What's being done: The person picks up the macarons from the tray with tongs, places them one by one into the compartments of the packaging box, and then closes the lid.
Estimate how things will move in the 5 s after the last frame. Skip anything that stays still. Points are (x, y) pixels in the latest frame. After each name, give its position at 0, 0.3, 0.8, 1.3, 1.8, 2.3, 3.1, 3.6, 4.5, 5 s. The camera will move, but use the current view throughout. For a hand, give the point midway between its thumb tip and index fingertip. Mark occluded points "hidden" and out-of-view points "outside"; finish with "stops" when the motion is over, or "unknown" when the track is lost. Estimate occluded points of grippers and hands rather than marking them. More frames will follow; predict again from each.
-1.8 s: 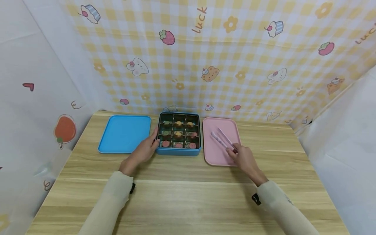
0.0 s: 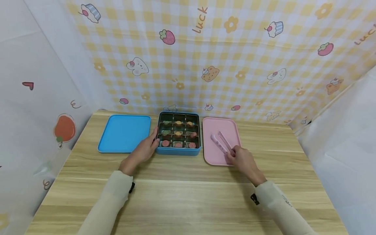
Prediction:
left hand: (155, 133) (155, 133) (146, 130) (125, 130) (110, 128) (100, 129) (96, 134) (95, 138) unknown
right hand: (229, 156) (228, 156) (215, 139) (178, 137) (148, 141) (140, 142) (138, 144) stops

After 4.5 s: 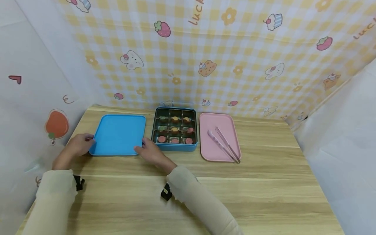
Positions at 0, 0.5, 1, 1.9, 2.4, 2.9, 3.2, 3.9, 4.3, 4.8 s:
blue box lid: (119, 135) (117, 136) (115, 135) (119, 129) (125, 125) (135, 124) (140, 124) (152, 125) (157, 123) (161, 123)
right hand: (134, 142) (134, 142) (132, 142) (139, 135) (147, 131) (157, 130) (163, 129) (175, 127) (180, 126) (184, 126)

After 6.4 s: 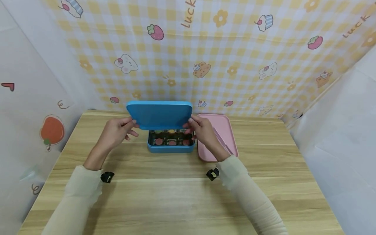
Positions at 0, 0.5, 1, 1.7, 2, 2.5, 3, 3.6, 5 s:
blue box lid: (160, 116) (162, 116) (166, 121) (169, 121) (170, 121) (171, 121) (171, 123) (172, 125) (172, 127)
left hand: (133, 120) (131, 116) (136, 112) (141, 113) (142, 114) (144, 114) (145, 116) (147, 118) (148, 120)

